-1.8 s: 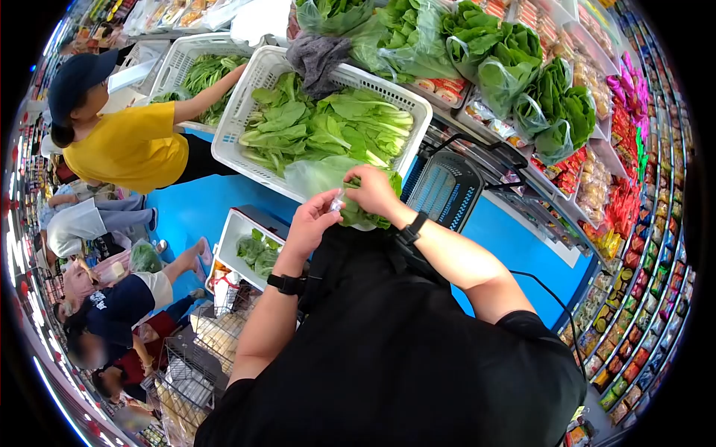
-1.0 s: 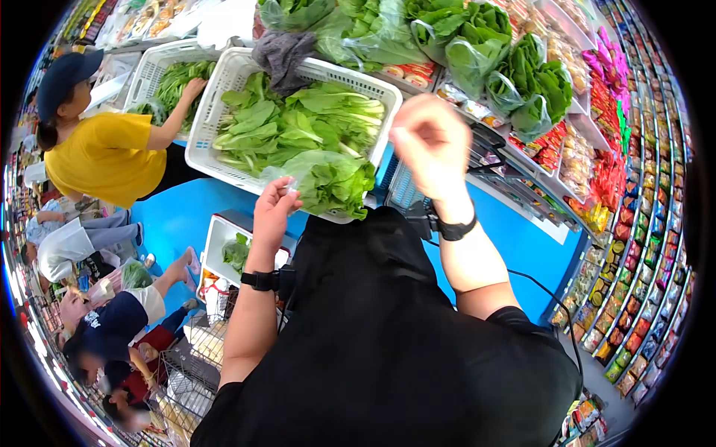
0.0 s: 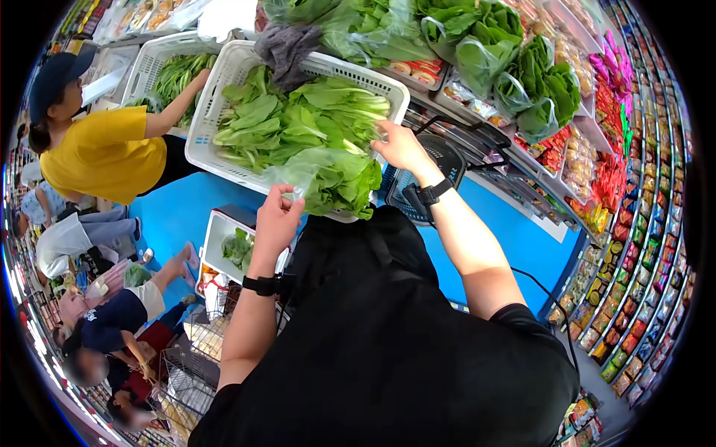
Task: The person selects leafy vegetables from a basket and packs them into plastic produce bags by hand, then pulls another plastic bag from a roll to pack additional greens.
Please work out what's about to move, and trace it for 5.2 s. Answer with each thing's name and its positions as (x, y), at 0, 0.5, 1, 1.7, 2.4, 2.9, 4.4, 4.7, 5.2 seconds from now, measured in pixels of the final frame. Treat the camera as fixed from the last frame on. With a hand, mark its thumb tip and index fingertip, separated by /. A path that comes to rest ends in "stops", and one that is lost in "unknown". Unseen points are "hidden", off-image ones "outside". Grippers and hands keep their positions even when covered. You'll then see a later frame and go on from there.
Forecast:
small bunch of bok choy: hidden hidden hidden hidden (338, 124) (337, 126) (280, 126) (295, 124) (298, 120)
left hand: (299, 197)/(291, 187) (275, 193)/(271, 182) (262, 177)/(262, 170) (262, 174)/(262, 167) (268, 174)/(268, 168) (282, 174)/(280, 167) (296, 139)/(292, 132) (283, 150)/(285, 153) (275, 159)/(265, 157)
right hand: (374, 138)/(377, 120) (370, 113)/(372, 108) (369, 108)/(373, 105) (376, 111)/(388, 98) (351, 118)/(363, 108) (343, 115)/(359, 110) (323, 133)/(325, 133) (331, 141)/(333, 140) (380, 112)/(376, 108)

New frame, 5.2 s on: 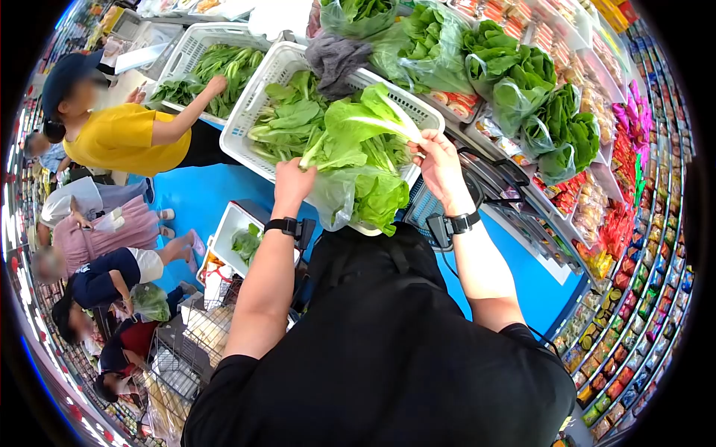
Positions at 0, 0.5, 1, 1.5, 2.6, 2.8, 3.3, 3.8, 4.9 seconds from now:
small bunch of bok choy: (339, 131) (328, 108) (379, 102) (400, 120) (364, 122) (343, 123) (322, 120) (368, 159) (468, 204)
yellowish bok choy leaf: hidden hidden hidden (410, 136) (409, 134) (426, 143) (416, 132) (405, 134) hidden
left hand: (313, 164)/(303, 159) (291, 128)/(294, 132) (378, 160)/(383, 139) (372, 176)/(385, 162) (372, 183)/(378, 166) (362, 178)/(367, 158) (344, 174)/(347, 156) (357, 191)/(347, 178) (402, 152)/(404, 145)
right hand: (422, 137)/(419, 133) (424, 146)/(429, 135) (387, 183)/(387, 170) (398, 184)/(406, 177) (388, 181)/(398, 183) (389, 180)/(389, 182) (400, 162)/(401, 165) (403, 152)/(406, 150) (467, 202)/(471, 192)

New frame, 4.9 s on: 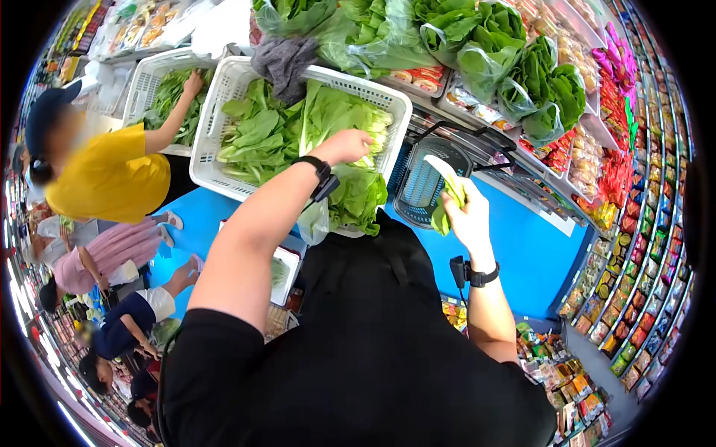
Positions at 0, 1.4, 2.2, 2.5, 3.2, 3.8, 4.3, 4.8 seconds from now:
clear plastic bag of leafy greens: (348, 201) (348, 201) (348, 201) (348, 201) (328, 191) (323, 188) (317, 193) (315, 191)
small bunch of bok choy: (447, 192) (326, 197) (382, 194) (397, 203) (340, 230) (316, 217) hidden hidden
left hand: (370, 146)/(371, 136) (257, 284)/(260, 282) (213, 283)/(213, 280) (304, 239)/(283, 224) (286, 214)/(280, 199) (270, 228)/(273, 214) (284, 221)/(284, 212) (284, 213)/(279, 209)
right hand: (446, 192)/(449, 179) (323, 197)/(318, 180) (375, 194)/(373, 168) (387, 199)/(386, 177) (342, 241)/(328, 224) (318, 233)/(314, 229) (324, 228)/(319, 222) (318, 237)/(314, 232)

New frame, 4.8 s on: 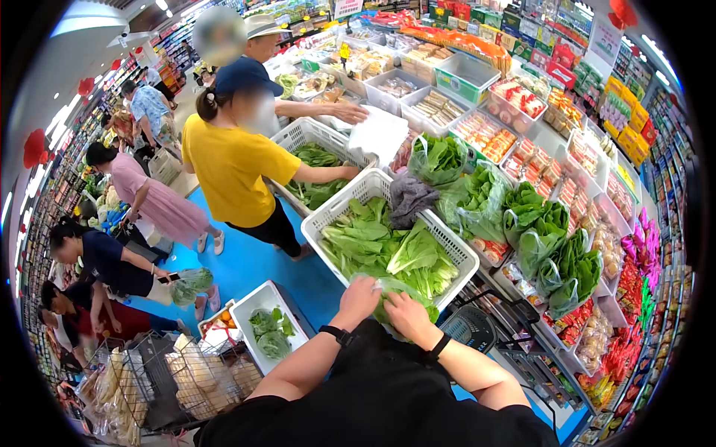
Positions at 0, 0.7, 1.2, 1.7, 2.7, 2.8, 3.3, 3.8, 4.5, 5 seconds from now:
clear plastic bag of leafy greens: (388, 293) (405, 295) (405, 294) (398, 305) (394, 310) stops
large head of bok choy: (415, 248) (415, 248) (415, 248) (415, 248) (415, 250) (415, 249) (422, 239) (412, 224) (407, 227) (432, 230)
left hand: (377, 285)/(373, 282) (370, 272)/(365, 274) (379, 276)/(374, 276) (379, 301)/(379, 289) (384, 280)/(379, 277) (383, 281)/(378, 278) (385, 269)/(383, 266) (396, 256)/(404, 255) (381, 275)/(383, 251) (382, 276)/(388, 249)
right hand: (392, 311)/(391, 306) (370, 293)/(369, 289) (380, 290)/(382, 290) (428, 286)/(430, 283) (396, 274)/(384, 261) (395, 273)/(387, 262) (430, 251)/(430, 249) (398, 258)/(409, 244) (383, 261)/(389, 247) (389, 258)/(393, 242)

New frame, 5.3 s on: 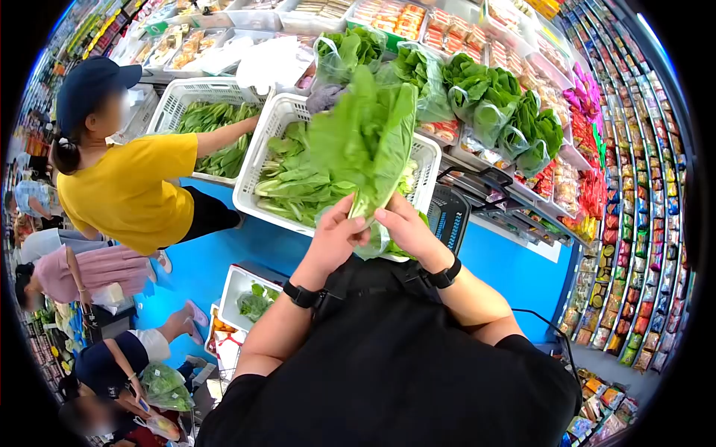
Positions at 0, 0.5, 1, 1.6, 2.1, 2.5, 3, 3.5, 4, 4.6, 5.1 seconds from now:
large head of bok choy: (369, 140) (358, 153) (387, 161) (402, 155) (407, 154) (413, 153) (375, 159) (409, 185) (441, 169) (433, 152) (425, 186)
left hand: (362, 215)/(368, 194) (356, 223)/(363, 225) (366, 226)/(359, 212) (380, 227)/(361, 187) (382, 225)/(363, 188) (374, 219)/(363, 190) (348, 195)/(341, 171) (404, 188)/(417, 170) (457, 146)/(467, 136) (402, 185)/(382, 171) (367, 221)/(361, 226)
right hand: (372, 208)/(362, 189) (369, 212)/(366, 187) (366, 215)/(369, 191) (393, 195)/(378, 186) (398, 197)/(382, 181) (398, 194)/(386, 179) (420, 214)/(418, 192) (421, 202)/(398, 157) (455, 174)/(425, 146) (437, 149)/(424, 110) (432, 193)/(416, 165)

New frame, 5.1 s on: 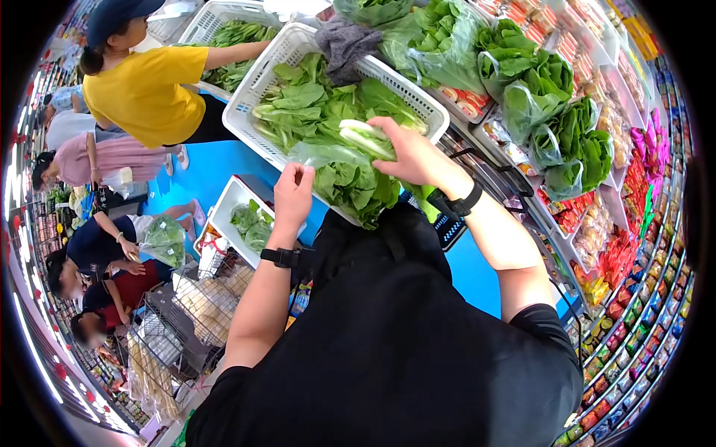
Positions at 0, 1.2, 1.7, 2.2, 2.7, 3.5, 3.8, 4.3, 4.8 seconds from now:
clear plastic bag of leafy greens: (345, 179) (357, 188) (358, 186) (356, 182) (354, 182) (355, 178) (345, 179) (316, 174) (318, 175)
large head of bok choy: (386, 151) (382, 186) (374, 193) (361, 187) (357, 186) hidden hidden hidden hidden
left hand: (311, 168)/(306, 172) (335, 141)/(331, 139) (345, 144)/(340, 142) (336, 148)/(332, 146) (332, 144)/(328, 142) (313, 155)/(309, 146) (276, 160)/(274, 162) (252, 163)/(255, 164) (250, 158)/(257, 159)
right hand: (379, 160)/(373, 121) (371, 179)/(364, 149) (345, 165)/(362, 149) (356, 164)/(357, 145) (355, 169)/(358, 155) (417, 141)/(418, 148) (406, 178)/(402, 180) (357, 179)/(362, 178) (358, 183)/(359, 182)

